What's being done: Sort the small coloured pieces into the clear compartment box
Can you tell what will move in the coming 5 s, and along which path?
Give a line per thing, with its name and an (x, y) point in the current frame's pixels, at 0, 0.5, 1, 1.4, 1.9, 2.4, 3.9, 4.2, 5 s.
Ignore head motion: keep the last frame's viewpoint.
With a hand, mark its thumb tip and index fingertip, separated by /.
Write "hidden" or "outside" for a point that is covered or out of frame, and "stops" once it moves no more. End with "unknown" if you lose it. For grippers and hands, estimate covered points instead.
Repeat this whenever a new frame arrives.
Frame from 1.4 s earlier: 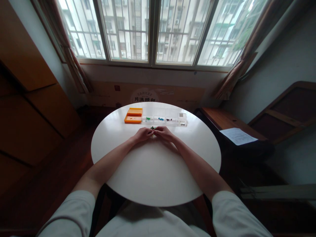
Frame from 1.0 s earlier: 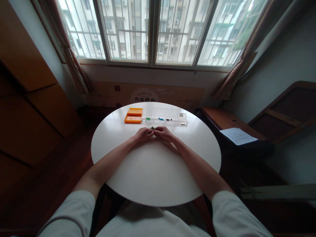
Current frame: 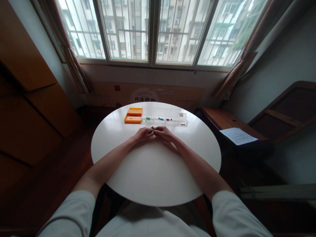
small green piece: hidden hidden hidden (157, 129) (156, 131) (156, 131) (155, 122) (149, 124) (150, 121)
left hand: (154, 132)/(153, 135) (155, 133)/(151, 136) (154, 131)/(150, 135) (154, 131)/(153, 131) (154, 133)/(154, 133) (154, 132)/(154, 132) (148, 124)/(146, 129) (143, 121)/(143, 125) (144, 120)/(144, 125)
right hand: (154, 132)/(153, 133) (158, 127)/(156, 128) (160, 127)/(158, 127) (159, 129)/(158, 128) (157, 132)/(156, 131) (157, 132)/(156, 131) (156, 124)/(154, 123) (150, 126)/(148, 126) (150, 122)/(150, 122)

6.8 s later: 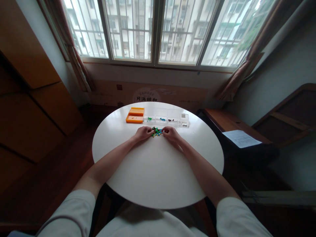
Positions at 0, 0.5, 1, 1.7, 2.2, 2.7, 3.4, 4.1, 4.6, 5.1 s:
small teal piece: hidden (165, 130) (163, 127) (157, 130) stops

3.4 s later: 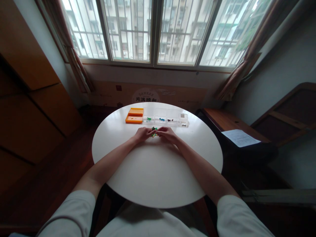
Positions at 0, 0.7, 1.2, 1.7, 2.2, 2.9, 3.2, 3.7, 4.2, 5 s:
small teal piece: (156, 131) (156, 131) (156, 131) (156, 131) (156, 131) (156, 131) (155, 132) hidden hidden (154, 140)

